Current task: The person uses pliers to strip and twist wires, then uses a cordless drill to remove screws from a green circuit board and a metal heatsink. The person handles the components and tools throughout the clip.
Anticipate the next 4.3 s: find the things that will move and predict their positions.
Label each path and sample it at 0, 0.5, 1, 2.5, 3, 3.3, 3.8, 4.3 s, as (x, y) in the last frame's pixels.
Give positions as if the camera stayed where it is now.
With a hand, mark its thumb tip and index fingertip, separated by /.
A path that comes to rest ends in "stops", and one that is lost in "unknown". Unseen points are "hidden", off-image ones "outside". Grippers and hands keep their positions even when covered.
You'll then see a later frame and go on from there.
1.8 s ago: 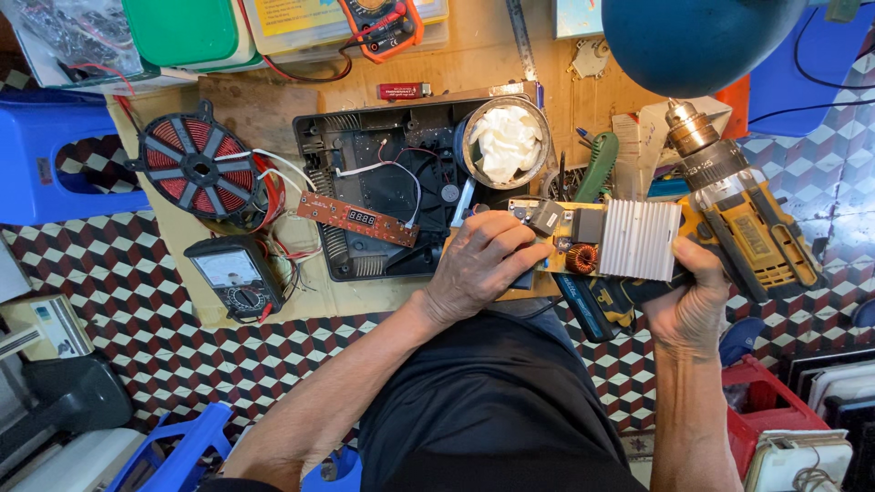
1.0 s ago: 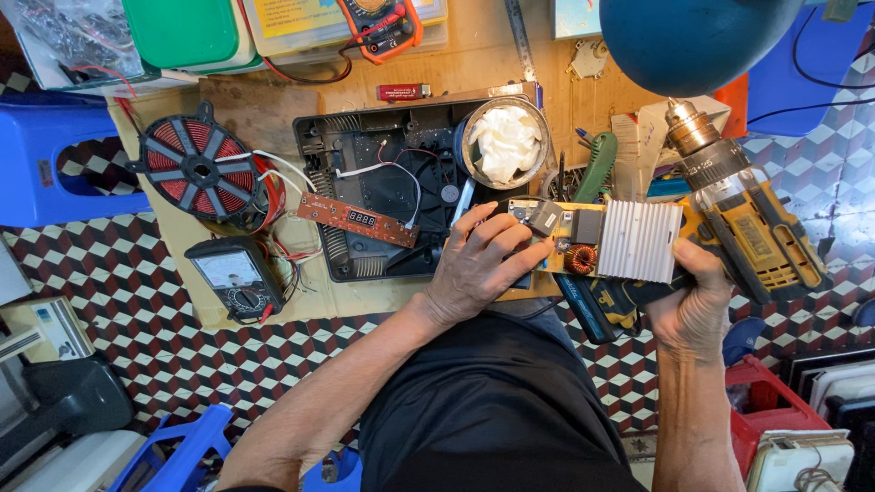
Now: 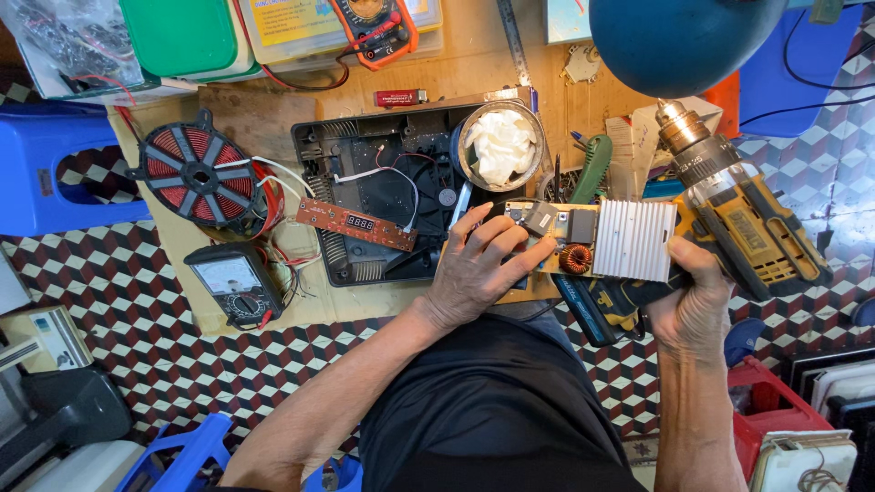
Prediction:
green circuit board with metal heatsink: (585, 241) (599, 233) (492, 139) (510, 134) stops
yellow and black cordless drill: (730, 224) (743, 221) (749, 285) (633, 274) stops
left hand: (532, 257)/(555, 241) (538, 271)/(550, 239) (470, 181)/(481, 174) (479, 180)/(483, 170) stops
right hand: (674, 244)/(679, 223) (699, 229)/(708, 196) (691, 292)/(695, 248) (594, 292)/(589, 287) (585, 290)/(581, 281) (587, 290)/(582, 276) (587, 290)/(582, 283) (588, 288)/(584, 276)

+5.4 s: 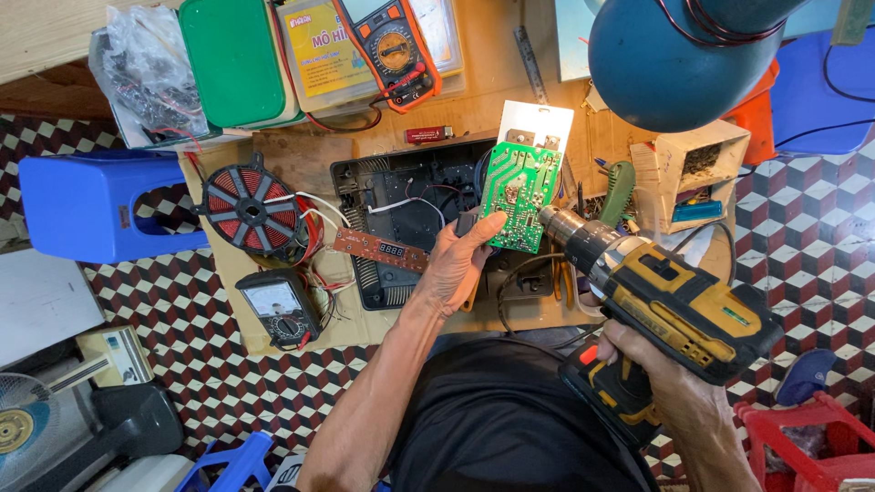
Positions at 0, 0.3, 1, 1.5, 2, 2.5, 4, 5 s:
yellow and black cordless drill: (658, 305) (657, 307) (656, 307) (652, 304) (653, 304) (663, 288) (689, 270) (687, 264)
right hand: (615, 325)/(608, 315) (615, 327)/(604, 316) (616, 327)/(598, 308) (606, 322)/(590, 302) (609, 323)/(600, 307) (621, 308)/(610, 283) (640, 296)/(621, 284) (637, 286)/(622, 284)

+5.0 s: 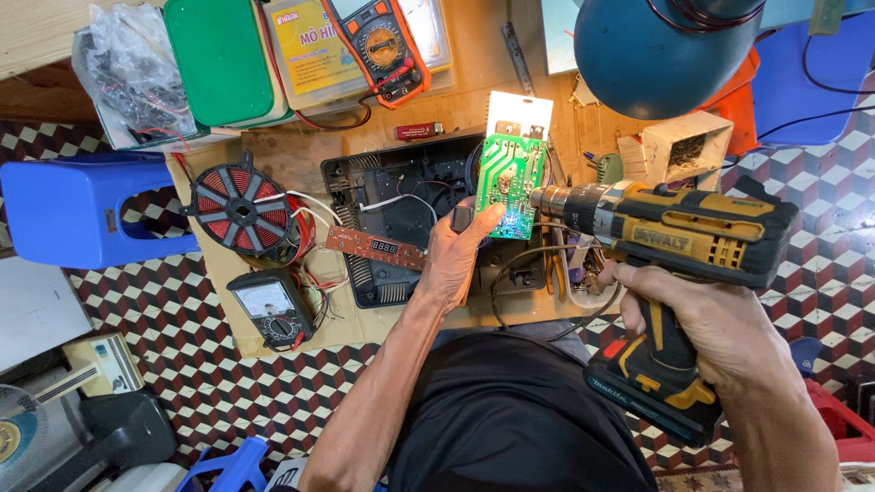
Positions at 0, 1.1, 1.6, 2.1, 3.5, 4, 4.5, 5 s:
yellow and black cordless drill: (671, 246) (674, 236) (675, 244) (668, 246) (669, 245) (668, 238) (670, 234) (666, 228)

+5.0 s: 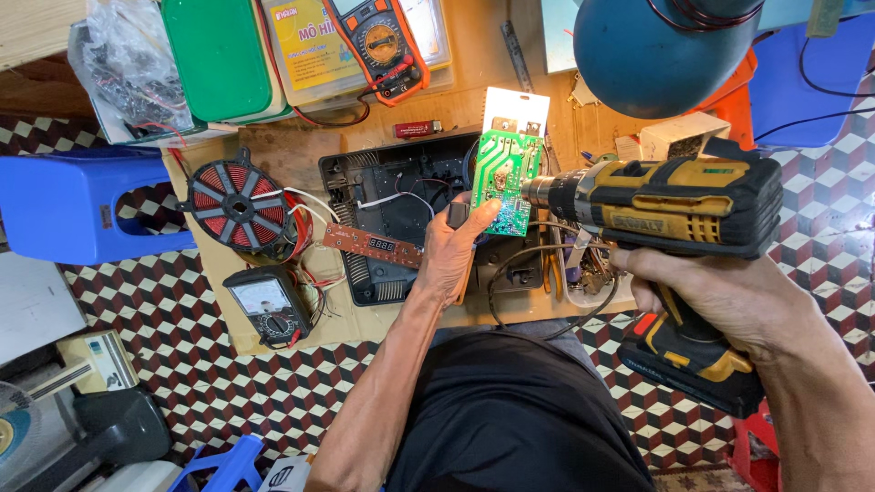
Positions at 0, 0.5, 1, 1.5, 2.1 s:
right hand: (619, 256)/(620, 261) (618, 257)/(619, 266) (608, 256)/(600, 244) (607, 261)/(602, 257) (605, 261)/(597, 247)

